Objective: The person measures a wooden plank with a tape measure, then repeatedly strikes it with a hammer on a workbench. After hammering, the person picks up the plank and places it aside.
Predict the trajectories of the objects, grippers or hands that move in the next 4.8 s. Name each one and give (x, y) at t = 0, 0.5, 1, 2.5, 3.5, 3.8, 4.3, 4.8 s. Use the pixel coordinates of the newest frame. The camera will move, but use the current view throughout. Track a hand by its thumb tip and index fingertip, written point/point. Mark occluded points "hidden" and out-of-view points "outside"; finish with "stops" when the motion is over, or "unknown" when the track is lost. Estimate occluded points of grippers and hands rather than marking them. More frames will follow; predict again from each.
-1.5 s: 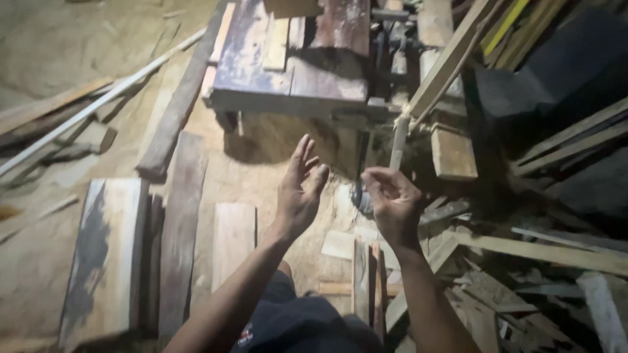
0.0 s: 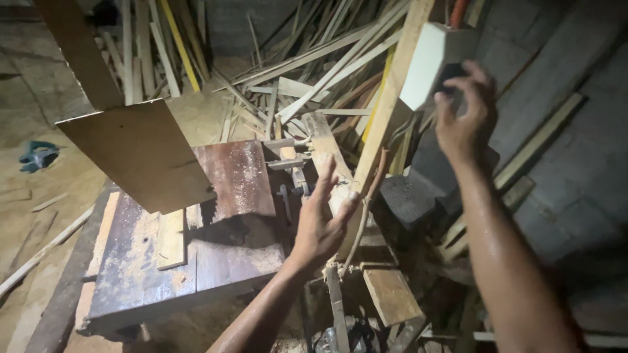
left hand: (355, 201)/(330, 160) (337, 190)/(313, 158) (279, 228)/(248, 196) outside outside outside outside outside

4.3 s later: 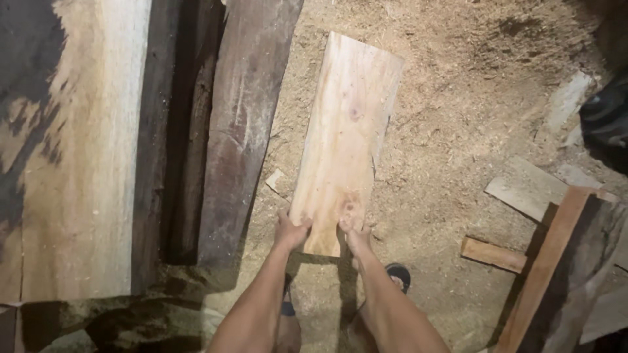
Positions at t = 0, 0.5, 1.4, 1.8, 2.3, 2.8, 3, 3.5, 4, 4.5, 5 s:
short thick pale wooden plank: (345, 143) (374, 182) outside outside hidden hidden hidden hidden hidden outside outside
left hand: (314, 216)/(285, 204) (340, 253)/(321, 240) outside unknown
right hand: (339, 213)/(356, 213) (404, 277)/(403, 272) unknown

